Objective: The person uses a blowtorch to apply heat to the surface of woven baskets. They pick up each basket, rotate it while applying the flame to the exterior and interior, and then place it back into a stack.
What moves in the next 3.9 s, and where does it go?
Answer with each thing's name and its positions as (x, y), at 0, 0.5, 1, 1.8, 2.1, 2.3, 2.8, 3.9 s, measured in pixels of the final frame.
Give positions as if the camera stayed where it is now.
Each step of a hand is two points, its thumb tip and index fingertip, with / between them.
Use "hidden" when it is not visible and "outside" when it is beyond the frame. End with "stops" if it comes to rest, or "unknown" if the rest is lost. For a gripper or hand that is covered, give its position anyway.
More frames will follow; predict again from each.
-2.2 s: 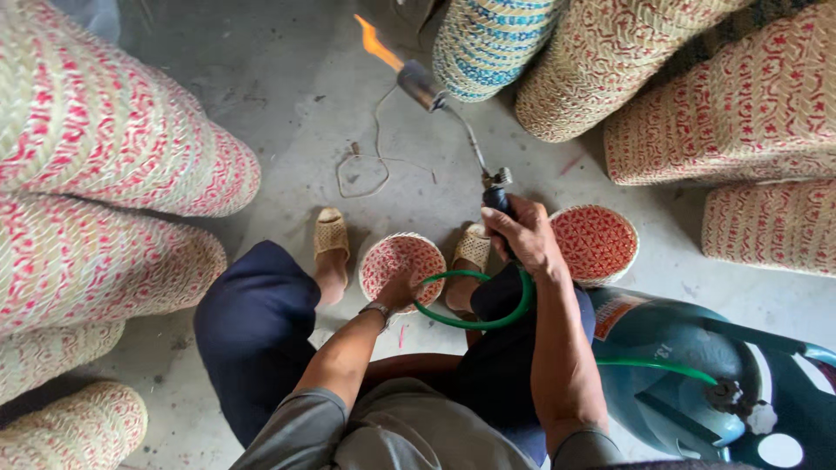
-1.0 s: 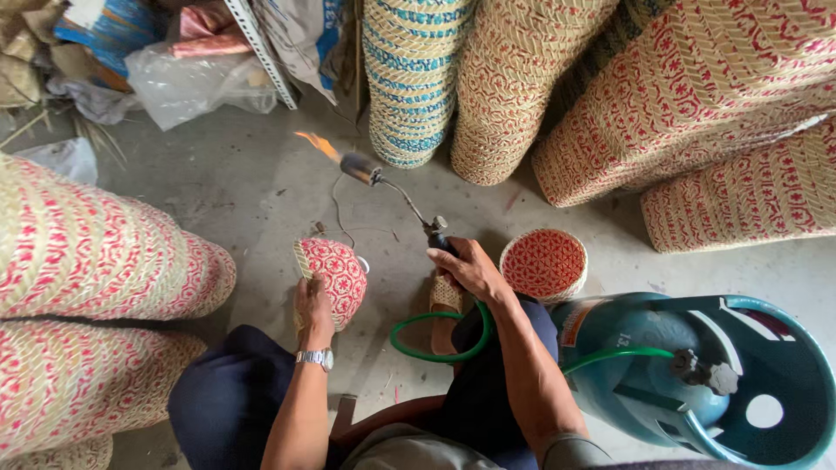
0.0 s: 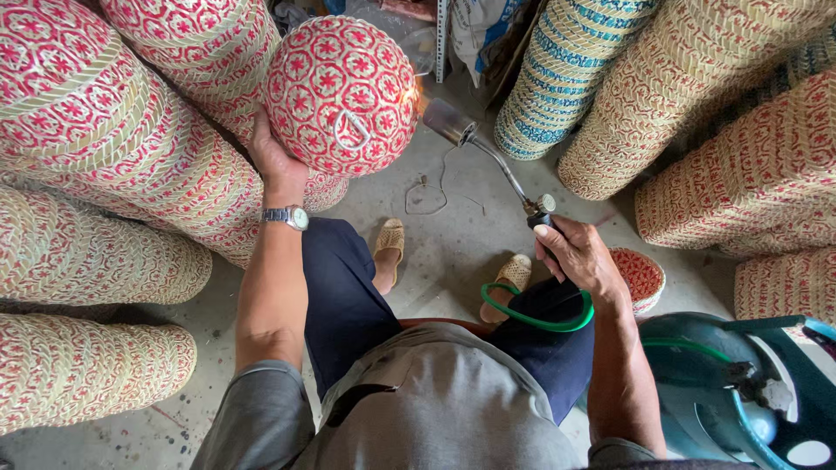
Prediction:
red patterned woven basket: (341, 97) (346, 98) (358, 115) (363, 105) (362, 95) (368, 97) (376, 112) (399, 129)
gas blowtorch with green hose: (515, 183) (522, 184) (531, 178) (535, 183) (521, 194) (514, 203) (529, 196) (494, 184)
left hand: (252, 104)/(277, 87) (254, 96)/(282, 79) (280, 76)/(283, 110) (276, 76)/(288, 90) (286, 122)/(313, 99) (297, 131)/(322, 106) (304, 99)/(310, 125) (362, 142)/(368, 148)
right hand: (536, 232)/(542, 257) (542, 230)/(547, 257) (558, 220)/(561, 248) (560, 224)/(563, 253) (543, 238)/(545, 264) (537, 244)/(540, 270) (551, 232)/(554, 259) (520, 215)/(533, 237)

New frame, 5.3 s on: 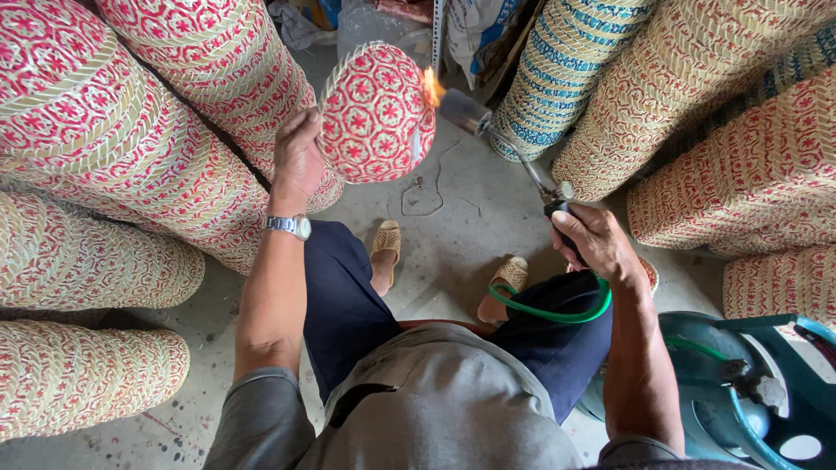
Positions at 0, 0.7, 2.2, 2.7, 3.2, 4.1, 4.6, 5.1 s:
red patterned woven basket: (376, 112) (382, 120) (455, 168) (463, 219) (421, 142) (362, 114) (369, 116) (377, 125)
gas blowtorch with green hose: (533, 172) (513, 172) (541, 126) (526, 139) (455, 200) (463, 211) (479, 196) (508, 196)
left hand: (313, 116)/(315, 113) (388, 160)/(389, 145) (472, 228)/(463, 187) (406, 192)/(400, 202) (379, 187)/(378, 166) (358, 181)/(334, 159) (368, 187)/(346, 166) (362, 184)/(348, 164)
right hand: (552, 218)/(556, 245) (538, 205)/(548, 226) (517, 176)/(533, 182) (526, 190)/(538, 188) (481, 237)/(495, 235) (488, 248)/(501, 243) (491, 246)/(504, 245) (525, 239)/(534, 247)

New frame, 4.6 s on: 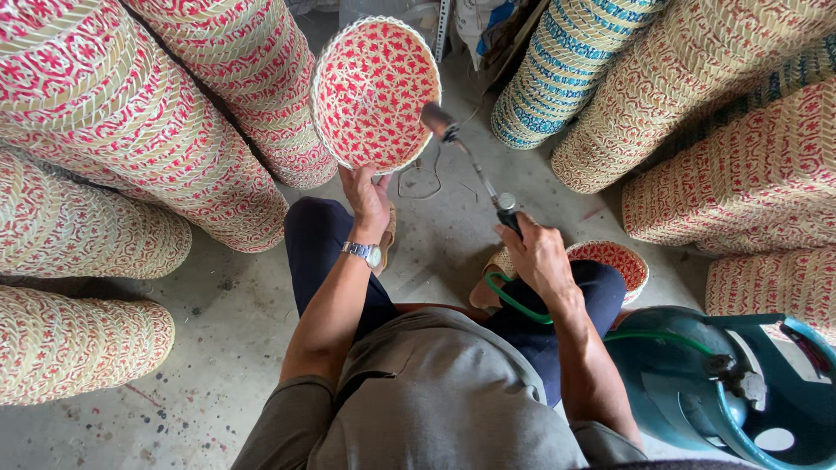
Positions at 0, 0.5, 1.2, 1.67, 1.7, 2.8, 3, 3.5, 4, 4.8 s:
red patterned woven basket: (376, 95) (384, 104) (411, 105) (423, 116) (424, 116) (452, 192) (466, 182) (437, 150) (454, 181) (409, 153)
gas blowtorch with green hose: (487, 183) (517, 183) (527, 182) (540, 172) (537, 169) (530, 141) (553, 142) (475, 189) (550, 151) (555, 177)
left hand: (373, 169)/(349, 146) (366, 166)/(351, 144) (373, 146)/(369, 142) (366, 123)/(368, 112) (368, 125)/(369, 114) (415, 143)/(401, 127) (409, 187)/(398, 166) (393, 180)/(389, 166) (396, 188)/(401, 182) (369, 157)/(372, 164)
right hand: (497, 234)/(510, 233) (532, 228)/(540, 236) (534, 233)/(544, 242) (549, 216)/(553, 234) (546, 215)/(551, 232) (518, 188)/(534, 195) (528, 183)/(540, 189) (499, 225)/(507, 221) (530, 194)/(535, 208) (573, 212)/(571, 238)

